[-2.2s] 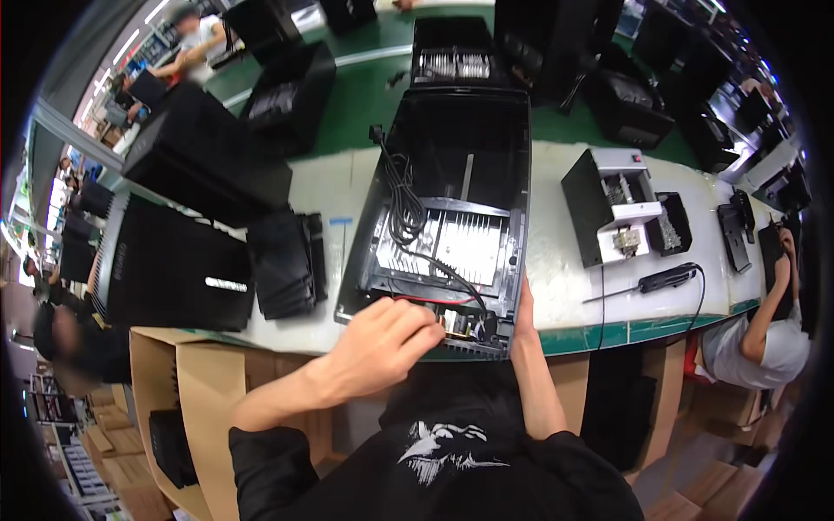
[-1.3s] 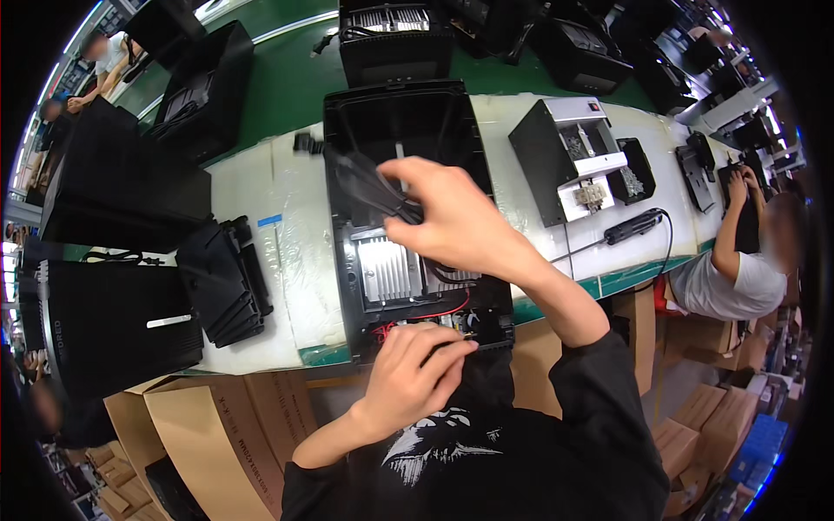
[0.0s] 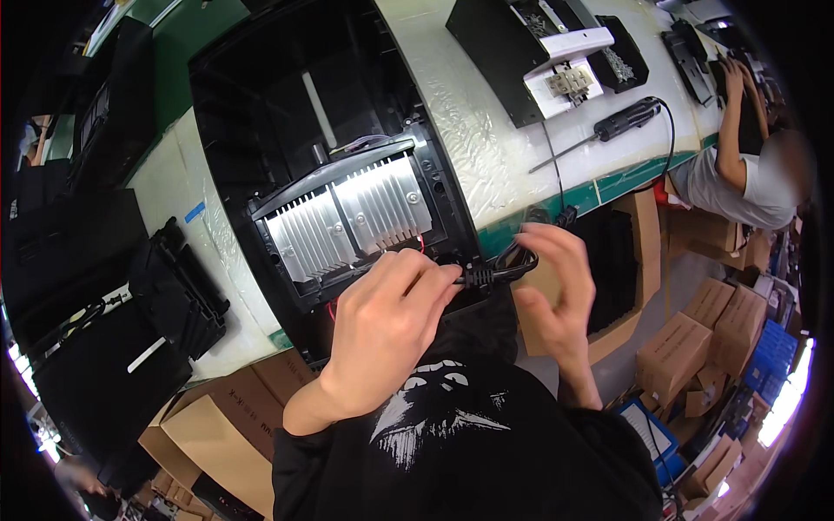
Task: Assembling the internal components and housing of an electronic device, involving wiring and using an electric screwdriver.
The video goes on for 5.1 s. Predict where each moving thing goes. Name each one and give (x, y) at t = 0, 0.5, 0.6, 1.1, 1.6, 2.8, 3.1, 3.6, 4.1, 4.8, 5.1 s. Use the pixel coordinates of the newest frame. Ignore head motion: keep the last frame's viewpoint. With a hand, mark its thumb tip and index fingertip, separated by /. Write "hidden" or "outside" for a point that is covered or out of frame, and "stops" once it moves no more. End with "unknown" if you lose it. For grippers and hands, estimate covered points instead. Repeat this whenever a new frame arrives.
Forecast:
black plastic divider panel: (176, 292) (176, 292) (176, 292) (176, 292) (176, 292) (328, 78) (328, 104) (329, 125) (313, 131) stops
left hand: (449, 290)/(450, 273) (450, 294)/(454, 279) (451, 294)/(454, 278) (465, 295)/(466, 281) (213, 267)/(160, 266) (173, 177)/(160, 126) (198, 181)/(187, 143) (214, 193)/(200, 169) (207, 198)/(191, 177) (206, 200)/(189, 184) (219, 199)/(192, 172)
right hand: (514, 280)/(529, 249) (495, 279)/(516, 279) (497, 280)/(517, 277) (510, 277)/(527, 271) (501, 244)/(497, 189) (410, 101)/(431, 54) (398, 112)/(413, 79) (403, 110)/(417, 75) (398, 110)/(414, 68) (391, 111)/(420, 76) (386, 118)/(424, 29)

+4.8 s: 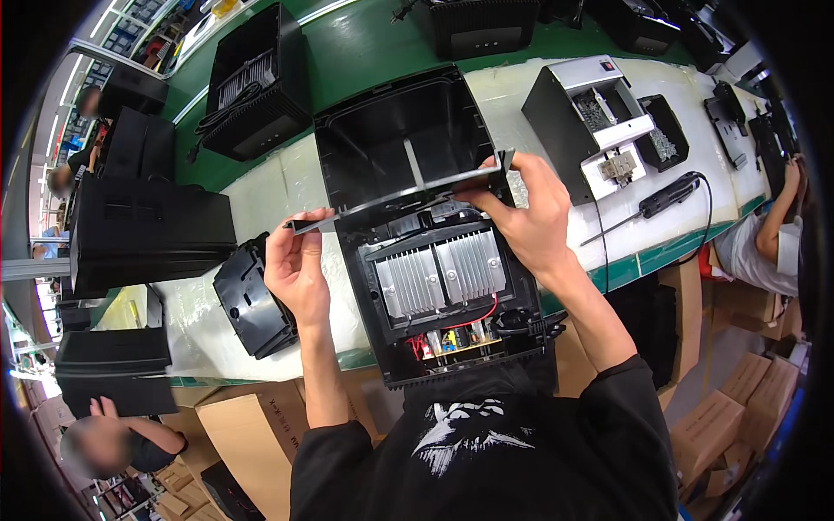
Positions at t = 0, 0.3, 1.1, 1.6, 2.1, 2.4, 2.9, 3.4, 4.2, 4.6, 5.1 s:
black device housing with heat sinks: (427, 228) (427, 228) (427, 228) (425, 229) (429, 214) stops
black electric screwdriver: (669, 195) (669, 195) (669, 195) (694, 213) (773, 234) (770, 228) (682, 137) hidden (651, 423) (654, 419) (697, 396)
left hand: (313, 231)/(301, 215) (326, 233)/(307, 206) (372, 260)/(385, 218) (380, 359)/(352, 302) (383, 348)/(364, 314) (383, 347)/(364, 319) (384, 340)/(385, 315) (382, 329)/(382, 324) (393, 320)/(396, 319) (391, 330)/(393, 328) (394, 320)/(395, 318)
right hand: (472, 190)/(497, 165) (468, 195)/(502, 129) (661, 186)/(677, 188) (690, 205)/(692, 202) (800, 282)/(768, 201) (797, 261)/(762, 189) (691, 87)/(678, 76) unknown

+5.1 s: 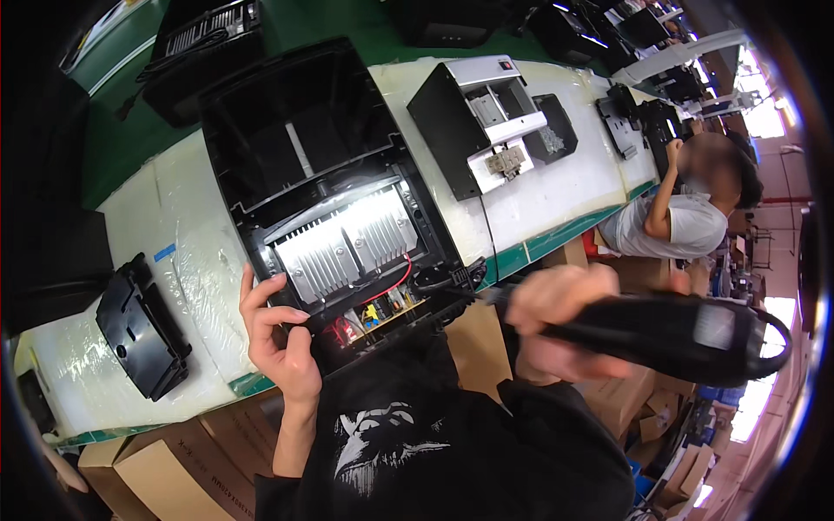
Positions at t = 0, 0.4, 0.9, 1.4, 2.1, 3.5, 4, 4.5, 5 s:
black device housing with heat sinks: (323, 202) (326, 197) (326, 195) (324, 203) (331, 195) (320, 196) (327, 244) (327, 249) (327, 254)
black electric screwdriver: (639, 332) (705, 258) (661, 119) (657, 116) (476, 473) (437, 473) (698, 343) (676, 233) (645, 100)
left hand: (296, 324)/(299, 321) (295, 326)/(299, 325) (295, 326)/(297, 327) (304, 322)/(309, 301) (316, 315)/(319, 292) (311, 314)/(292, 271) (302, 353)/(252, 280) (292, 373)/(245, 308) (296, 369)/(250, 303)
right hand: (641, 399)/(595, 307) (717, 304)/(697, 224) (681, 127)/(645, 93) (697, 118)/(659, 105) (455, 511)/(474, 486) (475, 493)/(334, 428) (707, 403)/(718, 310) (692, 271)/(658, 194) (663, 93)/(688, 89)

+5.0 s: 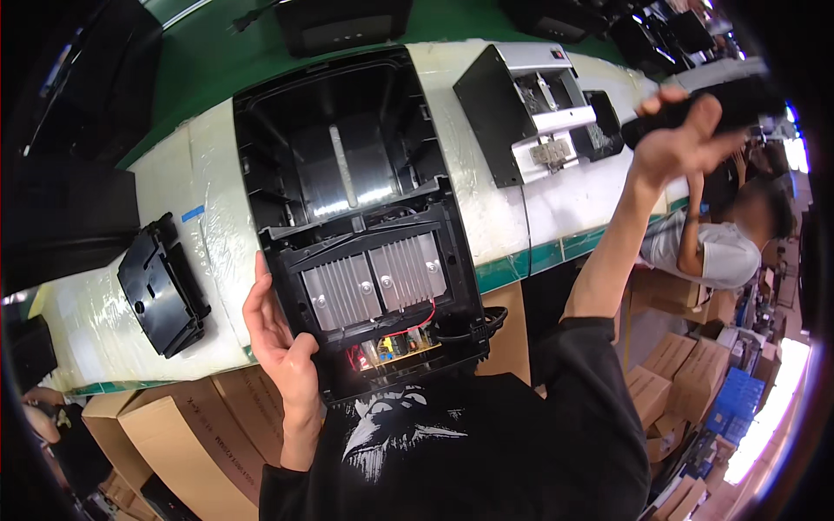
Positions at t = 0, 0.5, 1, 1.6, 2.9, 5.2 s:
black device housing with heat sinks: (356, 228) (359, 226) (365, 226) (374, 230) (371, 225) (365, 278)
black electric screwdriver: (697, 111) (654, 51) (747, 216) (583, 156) (696, 227) hidden
left hand: (311, 341)/(272, 271) (308, 339)/(274, 275) (306, 337)/(280, 279) (308, 342)/(283, 287) (309, 334)/(282, 277) (262, 257)/(301, 193)
right hand: (716, 107)/(740, 107) (662, 29)/(667, 27) unknown

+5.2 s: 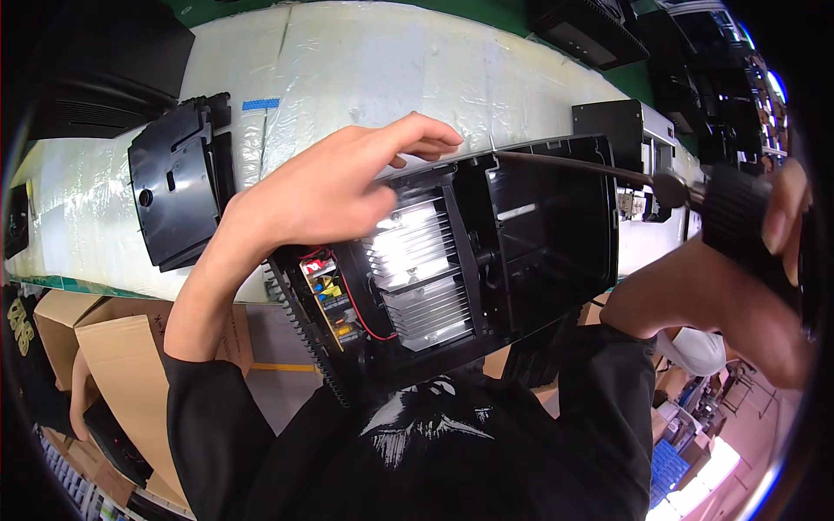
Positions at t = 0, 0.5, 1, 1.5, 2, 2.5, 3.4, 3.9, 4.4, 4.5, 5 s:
black device housing with heat sinks: (463, 254) (464, 261) (464, 261) (460, 260) (458, 262) (454, 258) (456, 256) (468, 175) (440, 149) (438, 145) (508, 159)
black electric screwdriver: hidden hidden (766, 297) (724, 215) (676, 179) (664, 169) (717, 179) (725, 339) (736, 289) (752, 242) (741, 294)
left hand: (368, 190)/(446, 141) (475, 205)/(495, 187) (485, 171)/(499, 131) (384, 190)/(390, 165) (387, 189)/(394, 164) (385, 188)/(395, 163) (330, 321)/(265, 238) (320, 77)/(384, 2) outside outside (478, 340)/(505, 307)

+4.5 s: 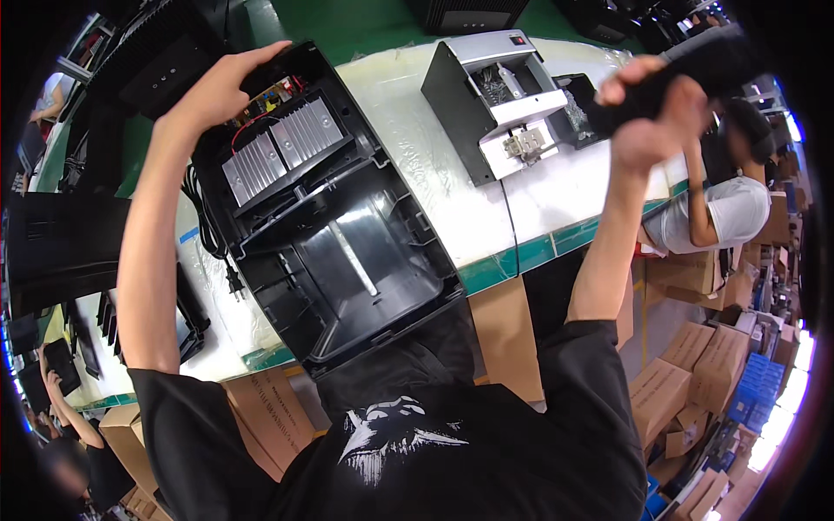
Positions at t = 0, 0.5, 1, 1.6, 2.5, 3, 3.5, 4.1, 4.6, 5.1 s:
black device housing with heat sinks: (319, 202) (320, 197) (326, 212) (324, 205) (334, 208) (343, 195) (337, 197) (351, 180) stops
black electric screwdriver: (678, 85) (700, 163) (666, 320) (575, 337) (669, 338) (718, 243) (673, 119) (766, 275) (674, 409) (475, 418)
left hand: (240, 96)/(287, 43) (372, 358)/(369, 322) (372, 350)/(371, 327) (376, 350)/(372, 327) (359, 359)/(346, 330) (395, 341)/(370, 331) (398, 340)/(370, 330) (401, 334)/(383, 313) stops
right hand: (704, 99)/(654, 58) (751, 159)/(691, 128) (779, 391)/(713, 322) (603, 450)/(541, 301) (701, 426)/(663, 325) (740, 308)/(710, 204) (745, 159)/(676, 92) unknown

